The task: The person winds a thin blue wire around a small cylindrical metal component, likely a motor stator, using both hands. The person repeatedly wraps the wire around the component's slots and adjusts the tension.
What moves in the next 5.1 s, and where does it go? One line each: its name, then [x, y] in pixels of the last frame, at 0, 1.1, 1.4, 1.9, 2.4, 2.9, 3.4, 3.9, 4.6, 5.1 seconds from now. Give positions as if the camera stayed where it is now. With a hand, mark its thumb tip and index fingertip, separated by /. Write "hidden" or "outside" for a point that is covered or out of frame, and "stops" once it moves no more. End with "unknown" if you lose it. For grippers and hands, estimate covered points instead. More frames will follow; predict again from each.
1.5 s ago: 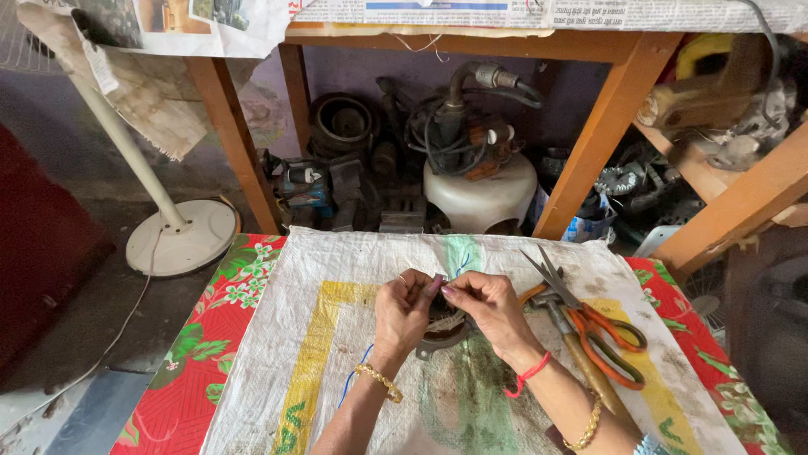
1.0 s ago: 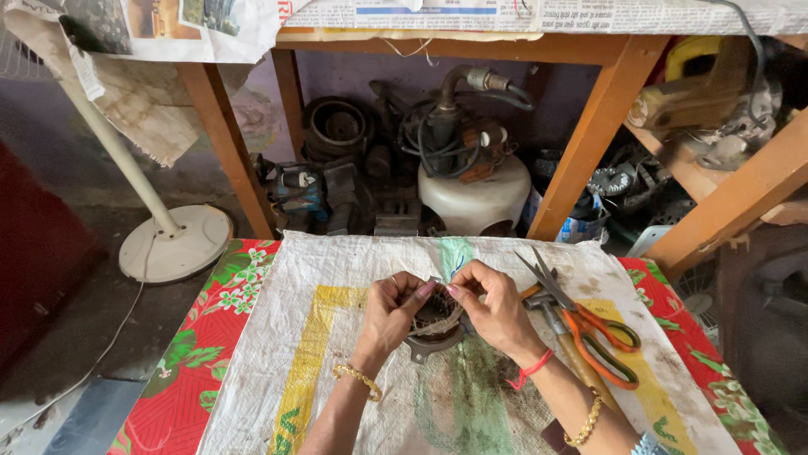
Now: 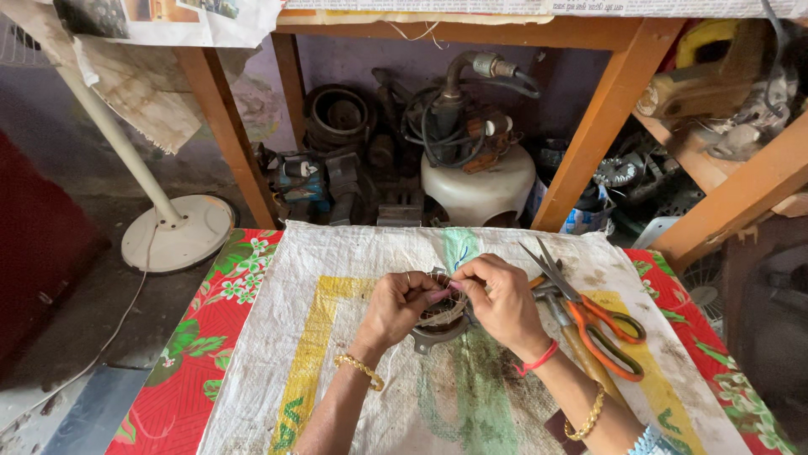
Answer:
thin white binding thread: [451, 288] [445, 283] [439, 285] [449, 277] [454, 289] [447, 272] [449, 273] [449, 277] [443, 279] [441, 279]
left hand: [440, 293]/[440, 295] [432, 284]/[430, 291] [433, 284]/[431, 289] [430, 280]/[426, 290] [451, 298]/[444, 287] [427, 273]/[429, 284] [431, 274]/[433, 284] stops
right hand: [459, 280]/[458, 278] [452, 291]/[455, 293] [438, 296]/[446, 292] [474, 267]/[477, 270] [454, 280]/[451, 286] [464, 271]/[462, 273] [462, 272]/[460, 278] [462, 274]/[462, 284] [454, 284]/[463, 295] [452, 285]/[453, 282]

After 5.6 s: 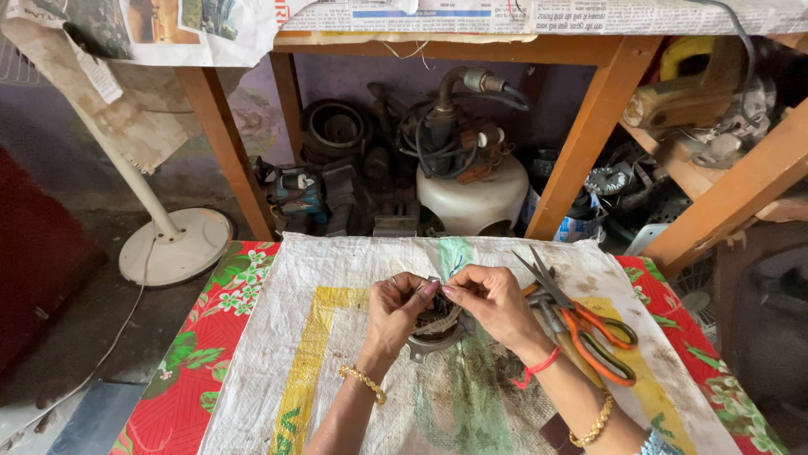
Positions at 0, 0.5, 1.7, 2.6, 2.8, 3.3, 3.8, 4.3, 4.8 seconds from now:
left hand: [433, 286]/[434, 293] [434, 283]/[435, 288] [435, 290]/[436, 295] [437, 294]/[434, 304] [436, 294]/[434, 303] [434, 288]/[436, 296] [419, 275]/[418, 285] [431, 280]/[430, 291] [421, 276]/[420, 288]
right hand: [446, 292]/[446, 297] [448, 289]/[450, 295] [459, 283]/[455, 280] [460, 285]/[455, 280] [471, 289]/[455, 275] [466, 287]/[460, 283] [452, 320]/[457, 318] [451, 288]/[460, 295] [432, 323]/[449, 286]

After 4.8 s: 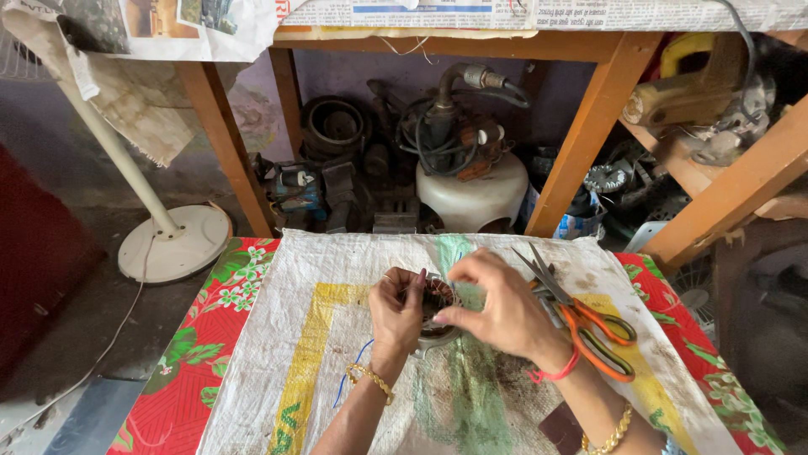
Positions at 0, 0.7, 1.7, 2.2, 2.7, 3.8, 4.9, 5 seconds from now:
thin white binding thread: [436, 277] [440, 287] [444, 290] [447, 290] [465, 287] [441, 287] [447, 279] [448, 279]
left hand: [422, 273]/[421, 284] [434, 278]/[431, 290] [435, 289]/[435, 289] [436, 288]/[435, 291] [454, 307]/[450, 309] [432, 275]/[432, 285] [426, 280]/[434, 282] [427, 280]/[435, 282]
right hand: [434, 319]/[450, 282] [453, 299]/[450, 304] [453, 294]/[461, 294] [452, 293]/[455, 297] [476, 265]/[476, 267] [455, 292]/[467, 298] [464, 279]/[478, 290] [462, 279]/[478, 291]

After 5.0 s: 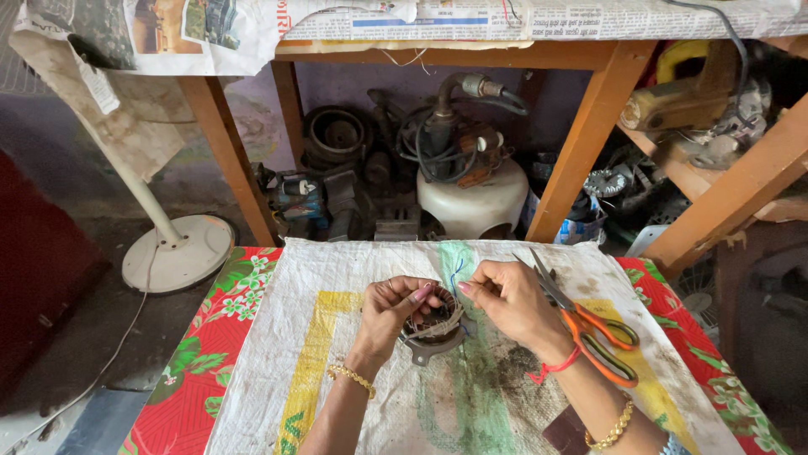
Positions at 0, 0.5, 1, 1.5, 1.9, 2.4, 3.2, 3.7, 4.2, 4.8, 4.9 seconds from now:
thin white binding thread: [447, 286] [445, 288] [445, 295] [427, 303] [444, 297] [497, 312] [488, 318] [480, 318] [496, 318] [471, 329] [473, 329]
left hand: [426, 287]/[434, 289] [424, 287]/[433, 292] [433, 291]/[435, 296] [403, 276]/[404, 285] [361, 263]/[365, 273] [352, 272]/[337, 261] [481, 344]/[499, 305] [453, 329]/[456, 318] [443, 329]/[464, 322] [469, 333]/[469, 333] [468, 335]/[473, 334]
right hand: [461, 285]/[476, 297] [460, 292]/[474, 303] [453, 304]/[455, 311] [489, 329]/[482, 343] [567, 290]/[558, 297] [592, 315]/[583, 313] [499, 326]/[496, 314] [518, 328]/[499, 317] [532, 308]/[529, 297] [494, 337]/[477, 319] [495, 339]/[475, 320]

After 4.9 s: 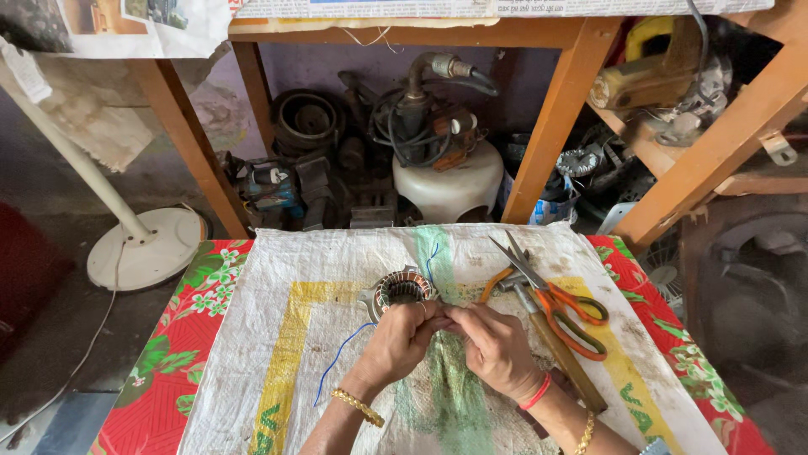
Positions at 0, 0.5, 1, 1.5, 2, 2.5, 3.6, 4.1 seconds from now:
thin white binding thread: [447, 316] [447, 322] [440, 304] [438, 297] [458, 317] [461, 312] [455, 302] [456, 292]
left hand: [442, 322]/[448, 321] [438, 326]/[433, 329] [401, 308]/[405, 310] [385, 280]/[389, 286] [453, 326]/[449, 321] [453, 314]/[452, 314] [430, 306]/[429, 299] [428, 299]/[429, 301]
right hand: [470, 324]/[448, 307] [474, 330]/[451, 315] [478, 303]/[470, 301] [505, 295]/[489, 288] [470, 313]/[466, 308] [470, 316]/[462, 309] [475, 297]/[467, 303] [495, 283]/[477, 288]

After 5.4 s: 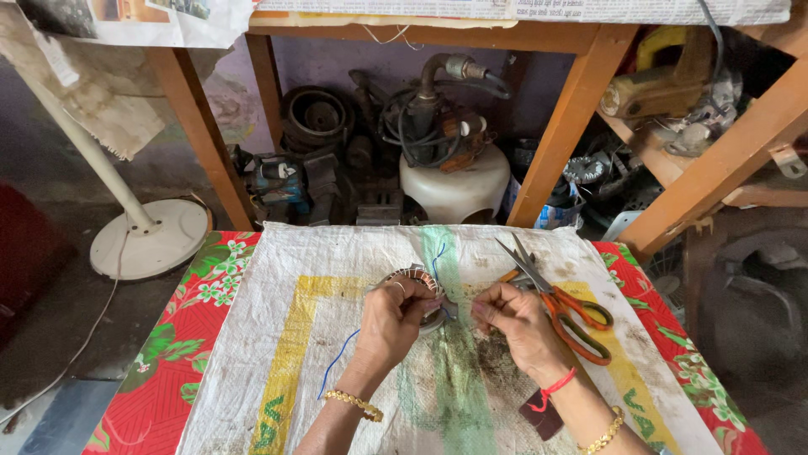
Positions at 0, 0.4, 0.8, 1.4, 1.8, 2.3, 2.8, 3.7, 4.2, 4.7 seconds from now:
left hand: [425, 301]/[433, 298] [436, 306]/[432, 306] [434, 304]/[433, 301] [432, 303]/[435, 300] [421, 296]/[420, 297] [426, 304]/[432, 300] [434, 306]/[437, 301] [445, 303]/[431, 318] [432, 314]/[422, 314] [448, 313]/[446, 293]
right hand: [476, 308]/[475, 308] [472, 311]/[478, 296] [470, 315]/[471, 310] [473, 310]/[477, 309] [472, 313]/[474, 312] [478, 314]/[471, 309] [480, 310]/[476, 305] [503, 312]/[492, 302] stops

